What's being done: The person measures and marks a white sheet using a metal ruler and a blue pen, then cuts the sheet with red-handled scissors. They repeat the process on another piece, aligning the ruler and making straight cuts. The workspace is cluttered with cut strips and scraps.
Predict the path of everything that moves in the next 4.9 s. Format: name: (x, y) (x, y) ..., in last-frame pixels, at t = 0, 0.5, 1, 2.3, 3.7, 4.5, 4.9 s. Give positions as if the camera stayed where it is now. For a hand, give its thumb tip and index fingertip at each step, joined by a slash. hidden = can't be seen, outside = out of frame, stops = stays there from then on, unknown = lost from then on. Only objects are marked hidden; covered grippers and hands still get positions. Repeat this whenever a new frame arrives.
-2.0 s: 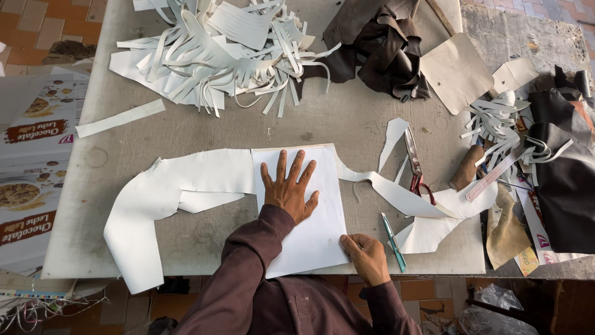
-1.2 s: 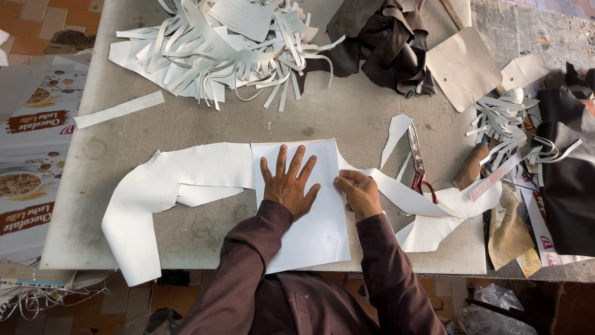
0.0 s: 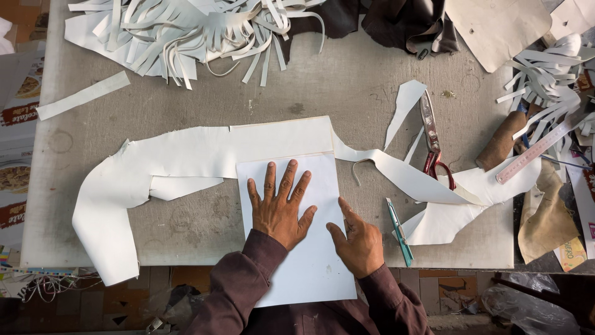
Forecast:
left hand: (313, 208)/(307, 173) (314, 214)/(308, 178) (315, 214)/(308, 178) (313, 212)/(307, 176) (311, 211)/(304, 175) (313, 210)/(299, 196) (312, 210)/(304, 174)
right hand: (330, 228)/(344, 197) (331, 234)/(345, 203) (331, 234)/(346, 203) (336, 231)/(347, 203) (327, 181)/(323, 162) (252, 165)/(226, 157) (317, 152)/(300, 150)

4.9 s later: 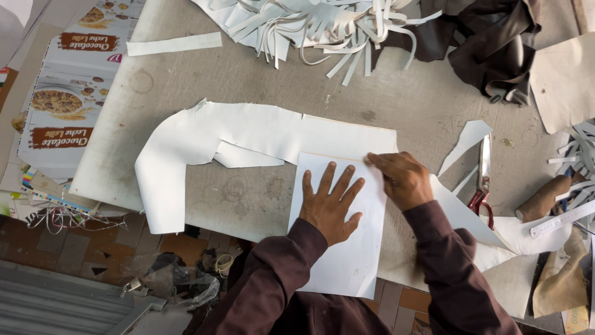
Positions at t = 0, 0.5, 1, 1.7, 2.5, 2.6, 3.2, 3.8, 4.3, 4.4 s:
white paper template sheet: (337, 226) (336, 226) (335, 227) (455, 164) stops
metal ruler: (565, 219) (565, 219) (565, 219) (591, 217) (455, 162) (429, 151) (388, 142) (378, 145) (372, 143) (372, 142)
left hand: (357, 215)/(360, 179) (356, 211)/(358, 176) (359, 210)/(360, 177) (323, 216)/(317, 187) (299, 189)/(299, 171) (308, 170)/(310, 152) (335, 147)/(337, 129) (326, 152)/(328, 134) (317, 145)/(320, 127) (316, 143)/(319, 128)
right hand: (380, 163)/(366, 157) (386, 273)/(375, 284) (360, 290)/(357, 292) (556, 220)/(555, 237) (483, 216)/(490, 188) (473, 182)/(464, 153) (443, 158)/(438, 148) (429, 161)/(428, 148) (419, 159)/(420, 151) (418, 157)/(418, 149)

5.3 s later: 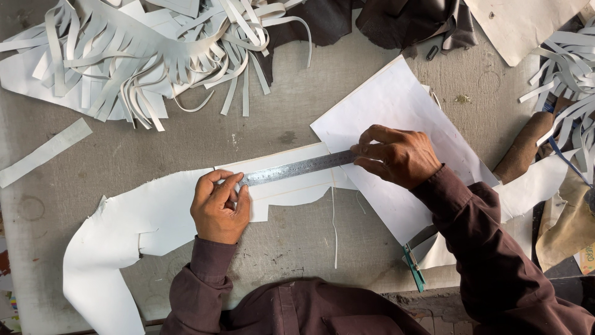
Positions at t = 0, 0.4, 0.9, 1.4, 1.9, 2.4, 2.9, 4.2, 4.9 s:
long curved white leather piece: (113, 231) (113, 231) (113, 231) (113, 231) (113, 231) (113, 231) (113, 231) (113, 231) (157, 227)
metal ruler: (300, 168) (297, 169) (302, 168) (309, 160) (318, 157) (329, 155) (339, 152) (253, 64) (253, 64)
peach tailor's chalk: hidden hidden hidden hidden hidden hidden (393, 126) (510, 175) (510, 175)
left hand: (245, 188)/(241, 174) (244, 188)/(240, 175) (242, 192)/(251, 179) (325, 207)/(279, 169) (337, 214)/(289, 189) (337, 216)/(293, 187) (276, 170)/(271, 167) (278, 227)/(261, 211) (281, 221)/(262, 203)
right hand: (358, 163)/(357, 154) (356, 163)/(355, 155) (360, 163)/(355, 153) (283, 162)/(269, 155) (246, 182)/(228, 183) (246, 184)/(218, 190) (396, 129)/(388, 114) (447, 202)/(442, 215) (436, 196)/(450, 184)

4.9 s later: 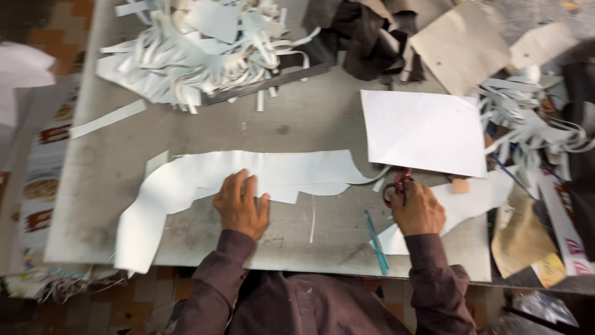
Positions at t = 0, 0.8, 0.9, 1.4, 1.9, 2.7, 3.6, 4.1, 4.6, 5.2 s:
small rectangular white leather piece: hidden hidden hidden hidden hidden (311, 170) (313, 170) (314, 169) (321, 164) (257, 162)
red-handled scissors: (401, 181) (288, 246) (280, 240) (280, 237) (277, 221) (354, 244) (356, 221) (351, 206) (351, 232) (318, 261)
left hand: (266, 197)/(253, 179) (260, 210)/(256, 193) (257, 203)/(256, 193) (259, 199)/(258, 196) (258, 197)/(257, 195) (280, 176)/(286, 167) (303, 190)/(305, 158) (303, 189)/(304, 159) (308, 155)/(304, 155) (259, 191)/(233, 151)
right hand: (396, 196)/(408, 188) (290, 265)/(289, 282) (272, 258)/(277, 274) (264, 253)/(277, 274) (265, 232)/(273, 253) (360, 255)/(352, 273) (341, 236)/(353, 256) (334, 220)/(350, 242) (337, 239)/(338, 255) (317, 285)/(329, 301)

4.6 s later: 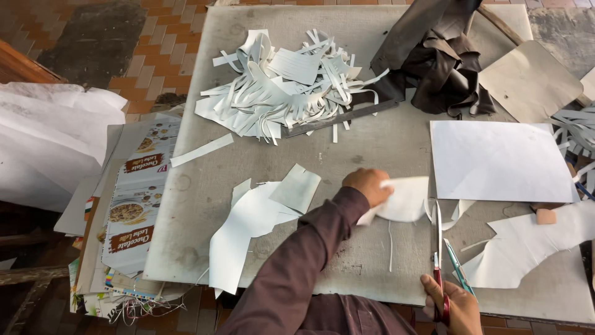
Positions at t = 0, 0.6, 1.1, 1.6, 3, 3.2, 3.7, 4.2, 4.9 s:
small rectangular white leather piece: (402, 198) (342, 196) (341, 221) (341, 224) (340, 229) (341, 230) (341, 229) (340, 226) (292, 124)
red-handled scissors: (438, 268) (403, 299) (393, 295) (390, 295) (383, 290) (376, 275) (373, 262) (366, 243) (400, 246)
left hand: (388, 190)/(383, 189) (346, 223)/(319, 186) (343, 257)/(323, 216) (343, 261)/(341, 240) (342, 268)/(342, 247) (342, 268)/(342, 247) (343, 267)/(344, 246) (344, 268)/(345, 247) (287, 137)/(290, 111)
right hand: (424, 275)/(425, 292) (409, 323)/outside (391, 320)/outside (386, 318)/outside (376, 313)/(390, 332) (368, 299)/(384, 318) (362, 279)/(375, 299) (357, 260)/(367, 282) (382, 258)/(391, 280)

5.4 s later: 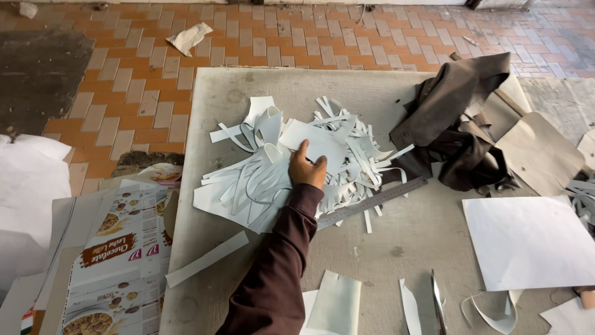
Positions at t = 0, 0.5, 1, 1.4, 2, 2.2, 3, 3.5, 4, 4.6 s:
small rectangular white leather piece: (321, 147) (314, 145) (308, 222) outside outside outside stops
metal ruler: (372, 202) (372, 202) (372, 202) (372, 202) (372, 202) (372, 202) (372, 202) (371, 203) (381, 218) (400, 318)
red-handled scissors: (453, 333) (465, 323) (477, 311) (486, 312) stops
peach tailor's chalk: (589, 299) (589, 299) (589, 299) (589, 299) (589, 299) (589, 299) (589, 299) (589, 299) (585, 304) (569, 319)
narrow white leather offcut: (410, 309) (410, 309) (410, 309) outside hidden hidden hidden hidden hidden hidden
left hand: (322, 155)/(304, 138) (320, 153)/(296, 140) (308, 240)/(285, 205) outside/(361, 303) outside/(392, 318) outside/(391, 323) (346, 298)/(342, 287) (330, 236)/(335, 205) (350, 252)/(347, 250) outside/(364, 310)

